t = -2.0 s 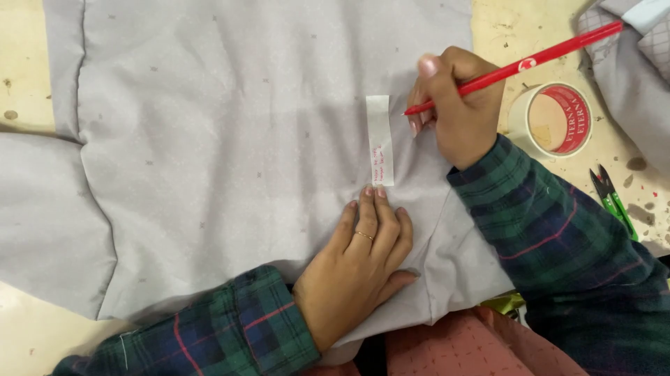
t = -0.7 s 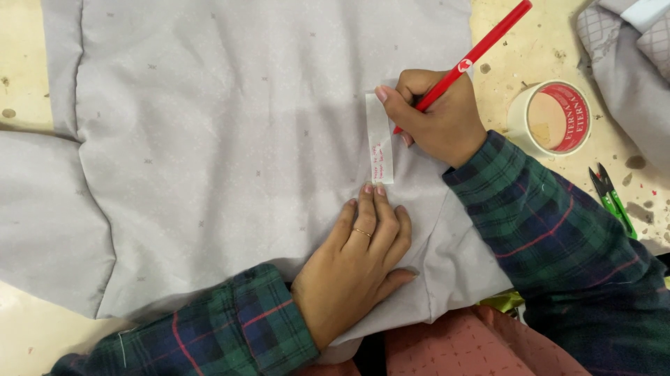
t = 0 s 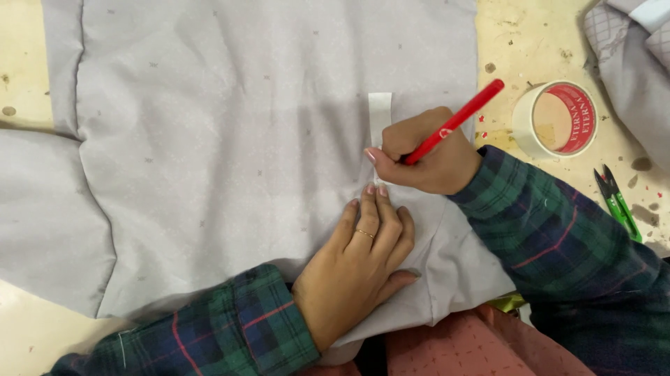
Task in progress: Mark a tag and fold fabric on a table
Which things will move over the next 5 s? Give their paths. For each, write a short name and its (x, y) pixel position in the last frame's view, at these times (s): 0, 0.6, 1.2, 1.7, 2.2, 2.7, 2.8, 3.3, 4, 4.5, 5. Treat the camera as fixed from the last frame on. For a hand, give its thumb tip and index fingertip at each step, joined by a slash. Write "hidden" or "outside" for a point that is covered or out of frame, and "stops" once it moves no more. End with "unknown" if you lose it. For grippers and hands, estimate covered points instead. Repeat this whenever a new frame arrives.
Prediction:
red pen: (446, 129) (437, 131) (435, 140) (434, 145) (437, 132) (444, 120) (439, 124) (438, 133) (440, 129) (438, 127) (437, 140)

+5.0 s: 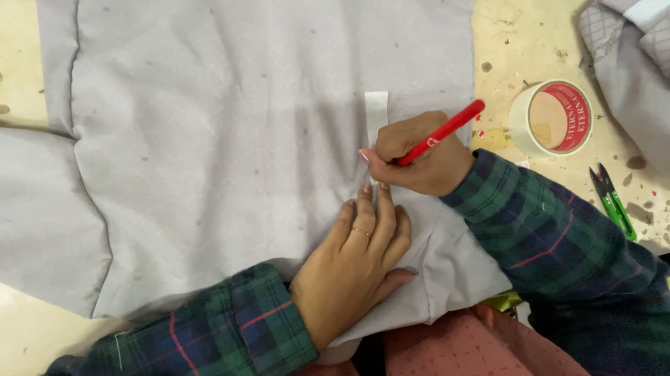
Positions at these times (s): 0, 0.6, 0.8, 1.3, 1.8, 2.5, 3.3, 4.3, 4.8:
red pen: (433, 139) (434, 140) (438, 131) (463, 100) (434, 120) (436, 120) (451, 90) (434, 104) (435, 107)
right hand: (362, 153)/(406, 168) (364, 146)/(405, 165) (366, 139)/(406, 162) (378, 115)/(432, 136) (361, 135)/(402, 160) (363, 128)/(405, 156) (371, 108)/(423, 131) (365, 116)/(406, 143) (362, 115)/(408, 145)

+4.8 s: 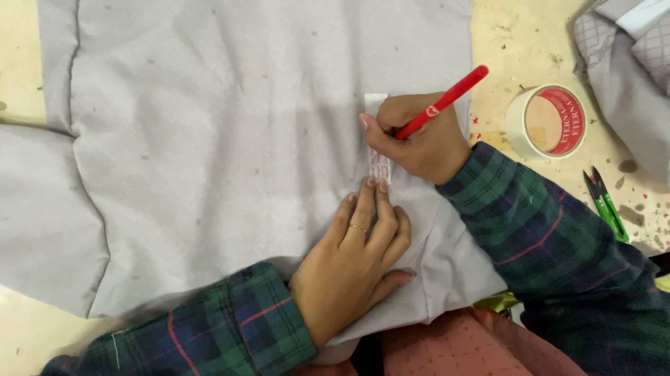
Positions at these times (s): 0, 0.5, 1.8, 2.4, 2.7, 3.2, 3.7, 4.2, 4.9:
red pen: (434, 110) (462, 70) (439, 93) (441, 86) (440, 84) (434, 93) (441, 90) (486, 55) (514, 75)
left hand: (411, 276)/(400, 210) (417, 269)/(403, 201) (413, 254)/(385, 165) (412, 253)/(385, 165) (411, 253)/(385, 163) (411, 254)/(385, 164) (413, 253)/(386, 164) (412, 253)/(385, 164) (427, 264)/(410, 204)
right hand: (362, 116)/(407, 147) (381, 88)/(413, 129) (366, 108)/(406, 135) (371, 100)/(416, 126) (371, 94)/(415, 125) (370, 96)/(412, 127) (370, 105)/(416, 127) (398, 66)/(419, 108) (461, 37)/(446, 48)

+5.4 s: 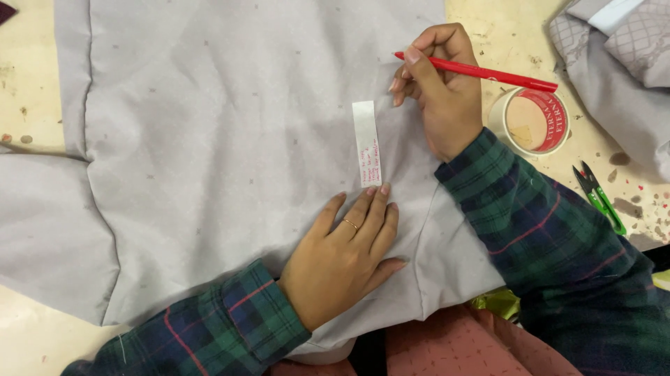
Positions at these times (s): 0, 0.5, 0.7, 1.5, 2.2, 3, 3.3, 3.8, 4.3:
red pen: (476, 72) (457, 82) (443, 91) (450, 93) (458, 96) (458, 95) (455, 96) (470, 99) (516, 19)
left hand: (409, 262)/(395, 208) (406, 262)/(394, 208) (405, 262)/(394, 207) (405, 264)/(394, 208) (403, 269)/(395, 208) (404, 269)/(394, 208) (404, 268)/(395, 209) (401, 234)/(389, 174) (386, 219)/(355, 142)
right hand: (411, 47)/(418, 49) (391, 63)/(389, 51) (378, 78)/(380, 61) (372, 98)/(381, 76) (375, 97)/(385, 75) (374, 96)/(385, 71) (373, 97)/(385, 73) (403, 76)/(380, 66) (456, 37)/(463, 39)

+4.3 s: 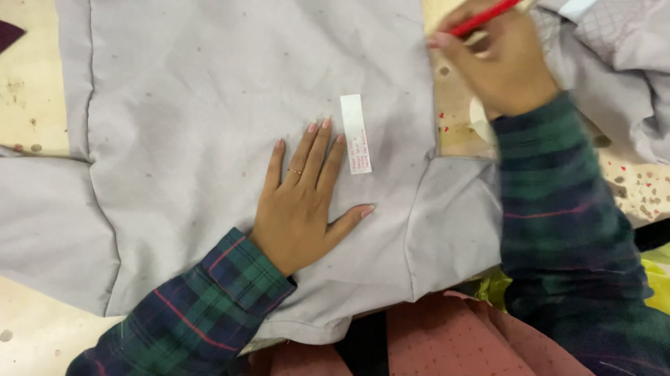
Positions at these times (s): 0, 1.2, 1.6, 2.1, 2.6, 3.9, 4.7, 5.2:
red pen: (488, 15) hidden hidden (517, 92) stops
white tape tag with red writing: (356, 134) (440, 53) (481, 166) (429, 141) (388, 266) hidden (291, 166) (327, 177)
light grey short-sleeved shirt: (251, 144) (251, 144) (205, 165) (194, 147) (238, 112) (224, 115) stops
left hand: (375, 208)/(341, 136) (371, 211)/(326, 132) (199, 182)/(165, 148) (315, 159)/(341, 157) (259, 153)/(255, 132) (302, 180)/(300, 113) (287, 173)/(286, 101) (308, 193)/(293, 107)
right hand: (432, 34)/(439, 35) (485, 24)/(479, 21) (499, 112)/(522, 97) (425, 80)/(422, 65) (354, 248)/(309, 236) (333, 163)/(331, 169) (330, 173)/(315, 166) (351, 151)/(344, 157)

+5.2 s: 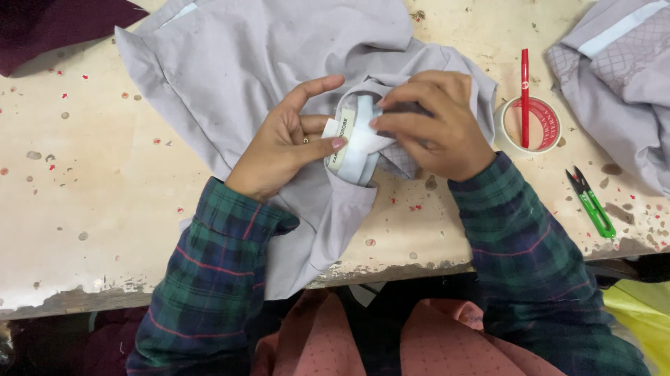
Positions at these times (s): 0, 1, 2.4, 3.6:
white tape tag with red writing: (361, 137) (350, 149) (348, 146) (335, 141)
left hand: (345, 143)/(345, 79) (356, 158)/(361, 101) (353, 163)/(362, 97) (355, 157)/(359, 94)
right hand: (383, 123)/(377, 125) (355, 140)/(356, 138) (354, 141)/(357, 137) (345, 138)/(379, 107)

